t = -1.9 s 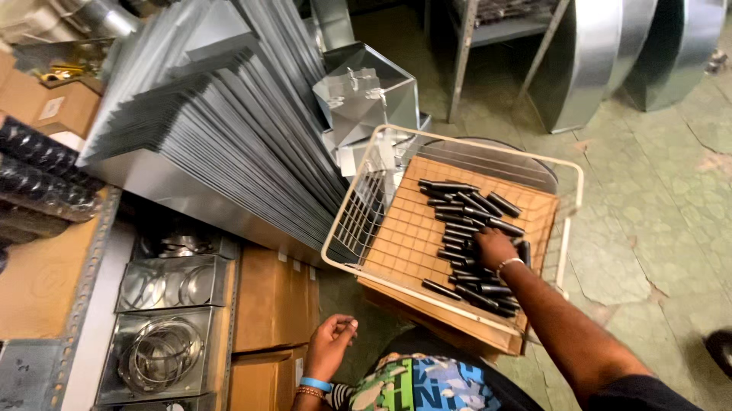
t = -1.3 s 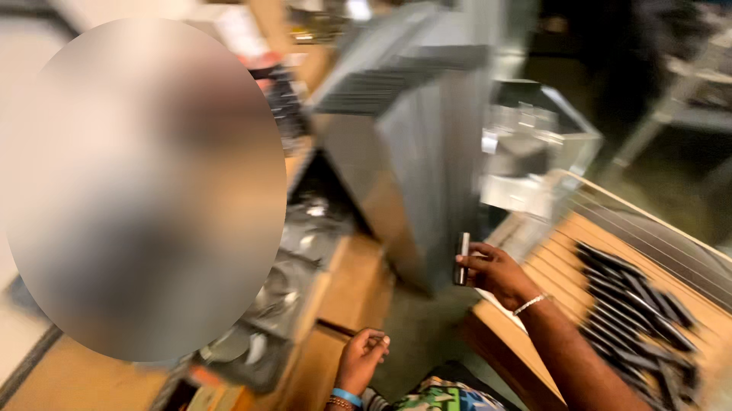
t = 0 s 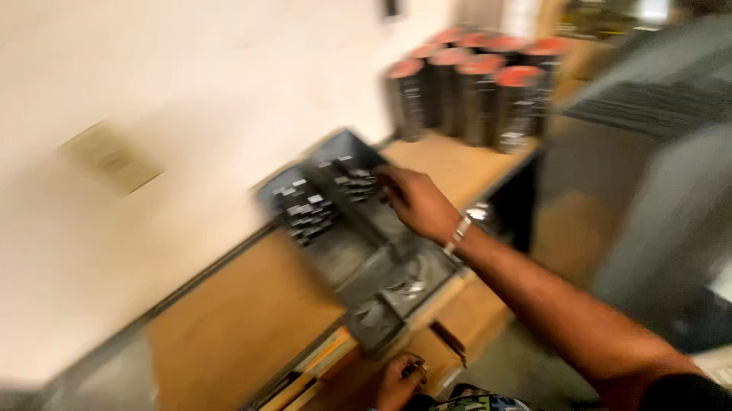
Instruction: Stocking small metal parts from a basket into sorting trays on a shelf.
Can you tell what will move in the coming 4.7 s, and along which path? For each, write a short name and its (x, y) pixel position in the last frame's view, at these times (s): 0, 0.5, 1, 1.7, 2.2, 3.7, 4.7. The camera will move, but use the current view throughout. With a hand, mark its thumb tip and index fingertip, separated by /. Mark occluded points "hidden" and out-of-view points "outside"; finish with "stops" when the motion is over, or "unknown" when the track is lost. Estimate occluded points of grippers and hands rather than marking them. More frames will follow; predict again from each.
short black metal pipe nipple: hidden hidden hidden outside (501, 251) hidden hidden
left hand: (425, 368)/(425, 366) (583, 400)/(581, 399) outside (545, 382)/(544, 384) (417, 346)/(418, 342) (436, 338)/(436, 336) outside
right hand: (387, 188)/(374, 175) outside outside outside (501, 250)/(496, 240) (563, 236)/(553, 215) outside

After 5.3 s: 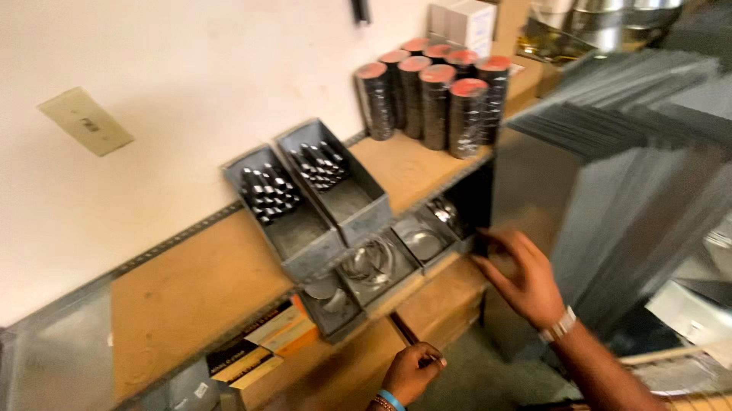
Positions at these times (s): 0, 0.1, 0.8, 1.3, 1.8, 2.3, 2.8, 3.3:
short black metal pipe nipple: (476, 244) (419, 214) (337, 137) (284, 127) (266, 166) hidden hidden hidden
left hand: (443, 362)/(441, 363) (423, 353)/(420, 353) (369, 324)/(368, 324) (374, 318)/(372, 322) (366, 331)/(366, 333) (403, 344)/(403, 343) (439, 360)/(437, 361) outside
right hand: (477, 262)/(480, 233) (411, 224)/(409, 194) (347, 148)/(342, 147) (293, 135)/(287, 117) (285, 177)/(271, 175) (386, 208)/(392, 191) outside outside

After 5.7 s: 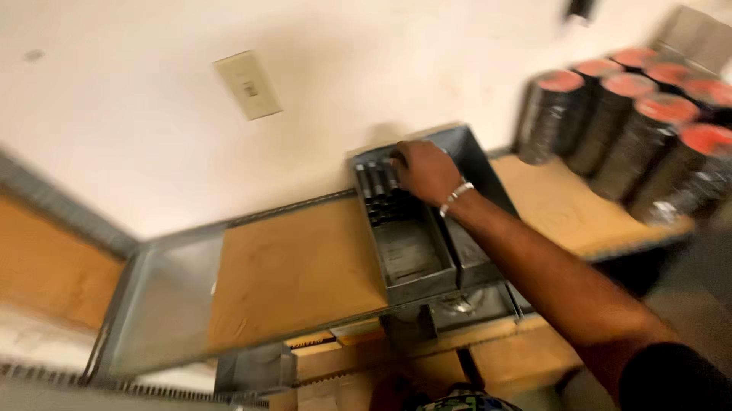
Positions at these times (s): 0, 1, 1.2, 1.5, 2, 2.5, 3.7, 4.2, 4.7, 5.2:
short black metal pipe nipple: hidden hidden hidden outside outside outside (466, 165) hidden hidden hidden
left hand: (420, 384)/(418, 379) outside outside outside outside outside (440, 372)/(441, 372) (502, 408)/(501, 406) outside outside
right hand: (397, 163)/(401, 162) outside outside outside outside outside (476, 173)/(468, 165) outside outside outside

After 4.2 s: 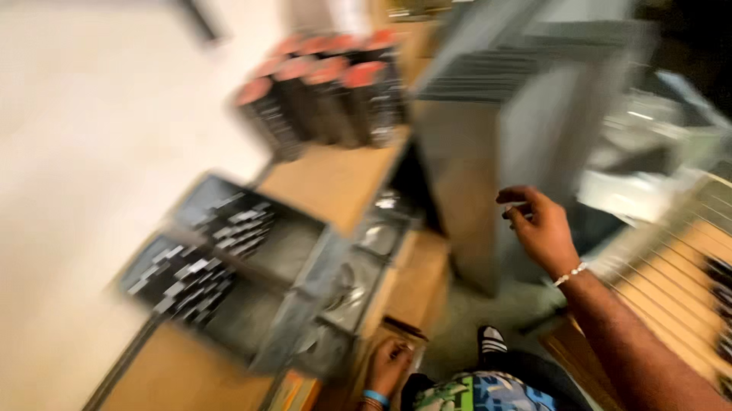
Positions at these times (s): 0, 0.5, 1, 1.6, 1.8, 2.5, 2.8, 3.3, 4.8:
short black metal pipe nipple: hidden hidden hidden (673, 311) (607, 269) (267, 224) (251, 218) (225, 208) hidden
left hand: (412, 348)/(411, 347) (489, 331)/(489, 330) (556, 360)/(552, 362) (516, 342)/(512, 340) (467, 318)/(458, 309) (341, 351)/(343, 350) (333, 356)/(333, 358) (346, 355)/(344, 355) (579, 372)/(576, 370)
right hand: (510, 211)/(501, 197) (720, 349)/outside (710, 369)/(731, 369) (671, 314)/(674, 310) (609, 274)/(606, 271) (286, 238)/(279, 223) (223, 218)/(221, 219) (239, 210)/(242, 209) (718, 385)/(721, 384)

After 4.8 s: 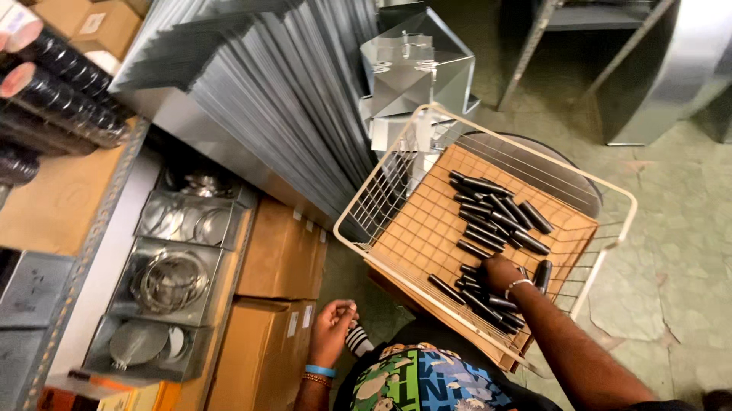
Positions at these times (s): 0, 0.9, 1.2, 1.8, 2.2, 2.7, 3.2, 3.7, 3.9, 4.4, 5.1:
short black metal pipe nipple: (483, 275) (244, 250) (0, 277) hidden hidden hidden hidden hidden hidden hidden hidden
short black metal pipe nipple: (472, 250) (472, 250) (472, 250) (472, 250) (472, 250) (472, 250) (472, 250) (466, 240) (442, 227) (305, 221) outside
left hand: (352, 307)/(355, 305) (229, 352)/(231, 348) (185, 384)/(191, 381) (168, 384)/(176, 383) (180, 376)/(188, 375) (245, 319)/(248, 319) (321, 288)/(324, 288) (351, 303)/(353, 303) (325, 305)/(328, 303) (209, 320)/(204, 318) (107, 387)/(118, 384)
right hand: (479, 274)/(484, 272) (244, 252)/(245, 252) (24, 283)/(20, 280) outside outside (318, 195)/(317, 180) (476, 248)/(484, 240) (473, 245)/(474, 241) (442, 235)/(446, 226) (299, 230)/(310, 217) outside

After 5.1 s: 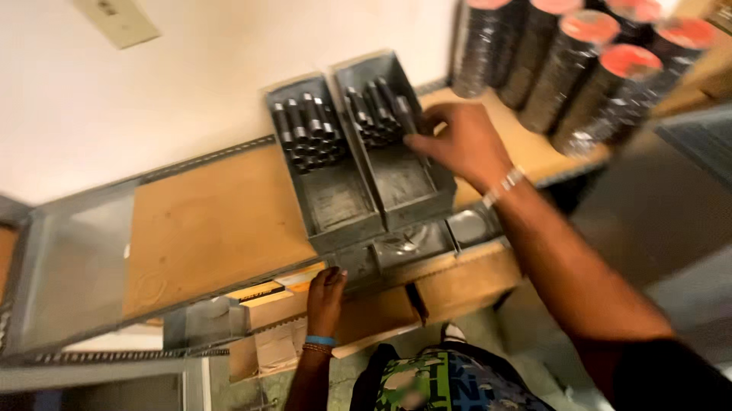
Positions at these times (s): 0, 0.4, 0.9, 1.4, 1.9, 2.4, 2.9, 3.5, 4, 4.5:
short black metal pipe nipple: hidden hidden hidden hidden hidden outside outside (453, 155) (390, 78) hidden
left hand: (345, 273)/(343, 270) (332, 285)/(333, 281) (379, 303)/(382, 301) (484, 347)/(487, 342) outside outside (420, 357)/(421, 346) (339, 309)/(342, 303) (336, 287)/(338, 285) (364, 299)/(366, 298)
right hand: (409, 138)/(420, 130) (361, 101)/(372, 94) (537, 234)/(539, 221) outside outside outside outside (447, 147)/(456, 160) (392, 77)/(398, 71) (496, 162)/(497, 147)

